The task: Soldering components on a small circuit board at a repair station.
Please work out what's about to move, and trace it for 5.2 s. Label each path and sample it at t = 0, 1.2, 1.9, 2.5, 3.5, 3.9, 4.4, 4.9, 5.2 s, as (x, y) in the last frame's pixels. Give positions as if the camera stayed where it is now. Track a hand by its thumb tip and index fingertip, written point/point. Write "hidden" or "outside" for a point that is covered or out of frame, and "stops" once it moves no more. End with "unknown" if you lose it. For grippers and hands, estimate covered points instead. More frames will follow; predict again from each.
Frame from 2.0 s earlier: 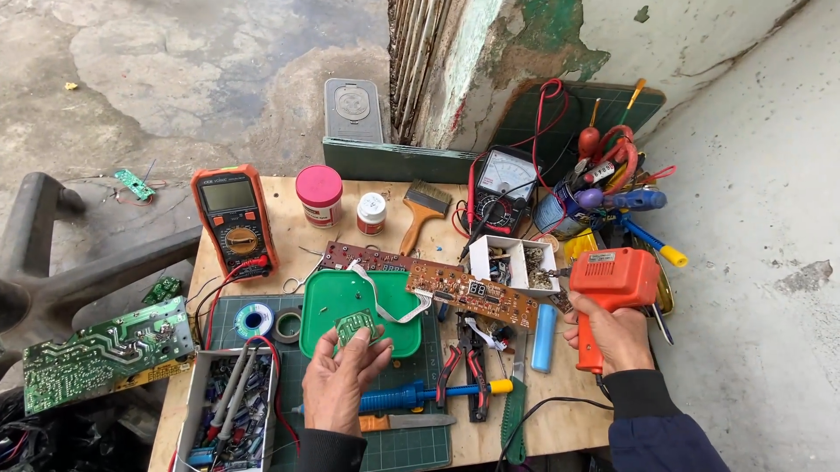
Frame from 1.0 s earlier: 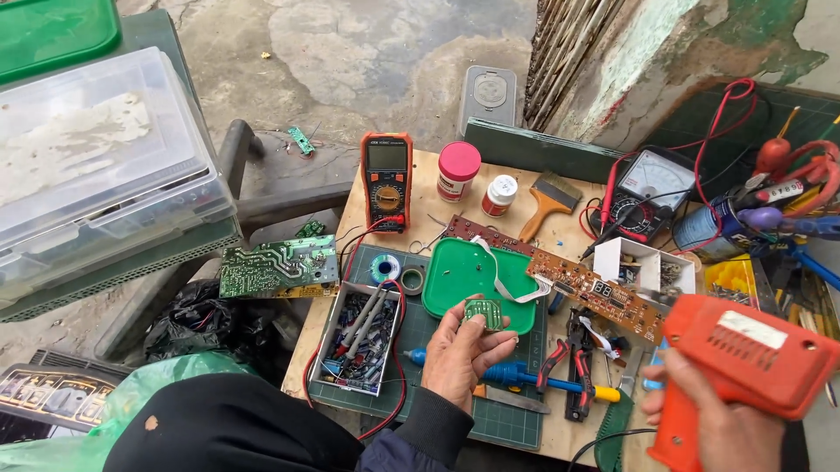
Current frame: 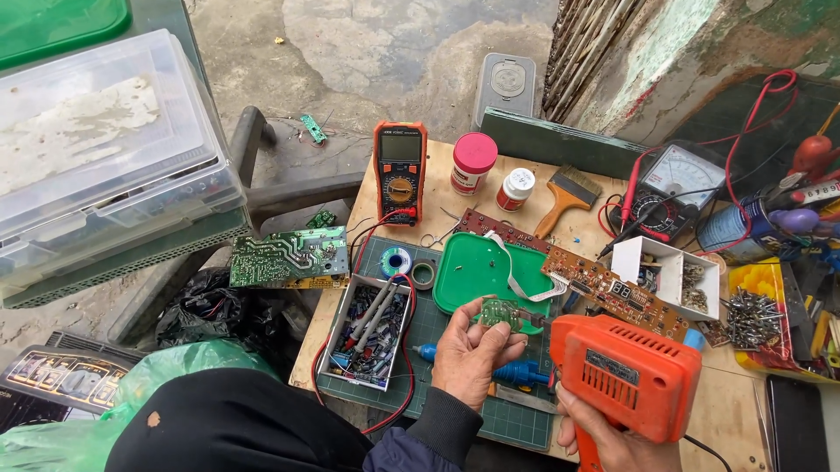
small green circuit board: (500, 313) (501, 314) (503, 315) (502, 315) (510, 307) (510, 308) (511, 307) (497, 291) (494, 286)
orange soldering gun: (619, 378) (615, 380) (615, 379) (614, 378) (619, 370) (617, 370) (616, 369) (638, 369) (651, 373)
left hand: (504, 326)/(489, 301) (504, 327)/(485, 304) (506, 326)/(488, 309) (504, 327)/(487, 311) (514, 315)/(497, 304) (514, 317)/(498, 305) (515, 314)/(499, 306) (500, 299)/(482, 291) (495, 295)/(481, 272)
right hand: (564, 388)/(560, 388) (554, 389)/(559, 411) (555, 390)/(558, 413) (555, 388)/(559, 420) (562, 379)/(563, 427) (557, 375)/(557, 397) (556, 377)/(556, 394) (578, 370)/(567, 388) (589, 371)/(580, 379)

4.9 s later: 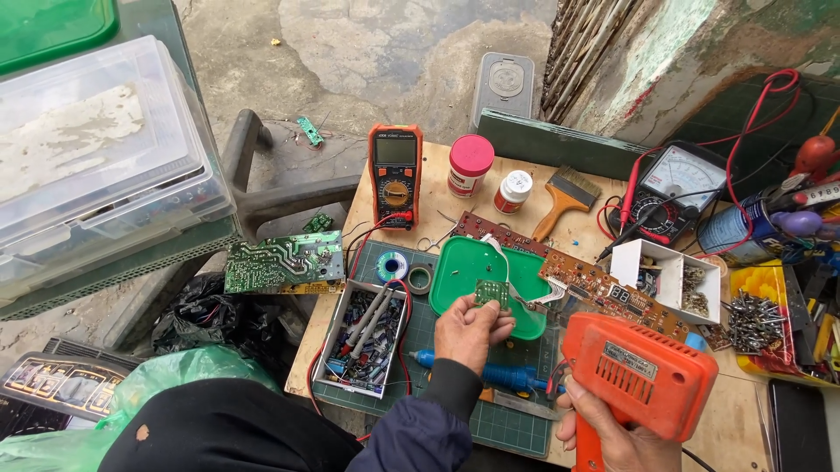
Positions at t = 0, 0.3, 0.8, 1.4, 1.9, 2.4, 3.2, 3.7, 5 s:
small green circuit board: (492, 295) (488, 290) (495, 300) (507, 308) stops
orange soldering gun: (633, 376) (647, 380) (642, 385) (611, 381) stops
left hand: (494, 303)/(477, 294) (489, 299)/(475, 275) (493, 313)/(479, 292) (507, 322)/(492, 305) stops
right hand: (572, 377)/(561, 396) (584, 378)/(575, 386) (578, 391)/(567, 393) (553, 389)/(548, 401) (551, 388)/(548, 413) (553, 387)/(549, 408) (551, 388)/(547, 402) (556, 387)/(551, 404) (553, 385)/(550, 408)

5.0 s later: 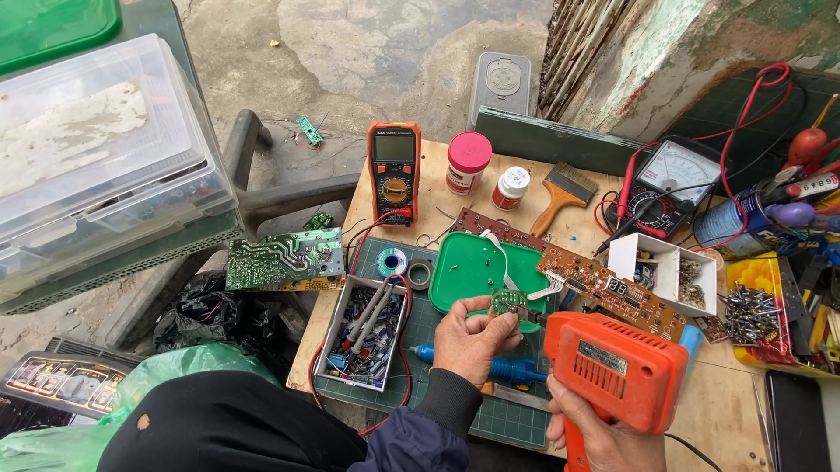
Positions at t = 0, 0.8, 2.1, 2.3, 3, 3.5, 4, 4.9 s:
small green circuit board: (509, 303) (519, 308) (505, 304) (496, 308) (501, 309) (509, 311) (563, 364) (499, 311)
orange soldering gun: (612, 371) (605, 372) (818, 319) (800, 311) (798, 303) (780, 372) (668, 352) (644, 396)
left hand: (513, 316)/(491, 302) (521, 323)/(500, 312) (512, 313)/(488, 298) (505, 318)/(469, 307) (496, 306)/(488, 303) (510, 333)/(482, 306) (541, 367)/(550, 336) (499, 327)/(485, 317)
right hand: (553, 375)/(549, 399) (548, 377)/(548, 403) (747, 315)/(747, 318) (732, 308)/(735, 313) (732, 299)/(730, 308) (703, 351)/(703, 342) (597, 354)/(597, 349) (566, 391)/(556, 404)

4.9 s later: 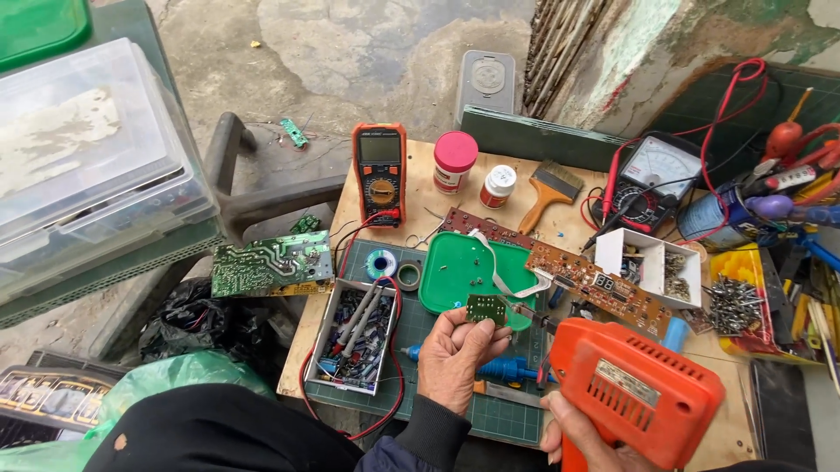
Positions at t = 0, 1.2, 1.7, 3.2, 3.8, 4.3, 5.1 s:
small green circuit board: (487, 311) (448, 318) (448, 315) (458, 315) stops
orange soldering gun: (630, 391) (541, 353) (543, 356) (539, 372) stops
left hand: (487, 327)/(474, 317) (453, 330)/(441, 329) (442, 328)/(442, 324) (452, 330)/(454, 325) stops
right hand: (555, 389)/(545, 402) (498, 366)/(497, 371) (498, 368)/(497, 367) (494, 384)/(497, 384) stops

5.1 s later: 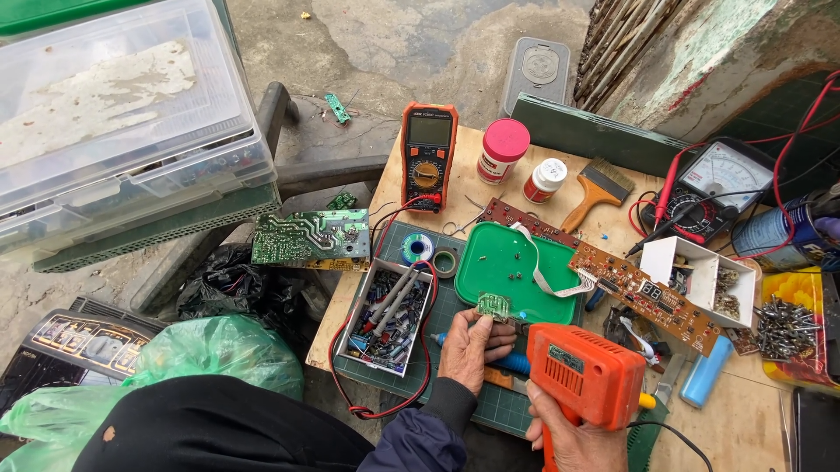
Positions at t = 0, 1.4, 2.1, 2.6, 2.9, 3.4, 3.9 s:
right hand: (530, 383)/(532, 385) (534, 382)/(538, 375) (528, 381)/(530, 381) (528, 380)/(531, 379) (539, 373)/(539, 370) (541, 367)/(539, 366) (541, 366)/(538, 369)

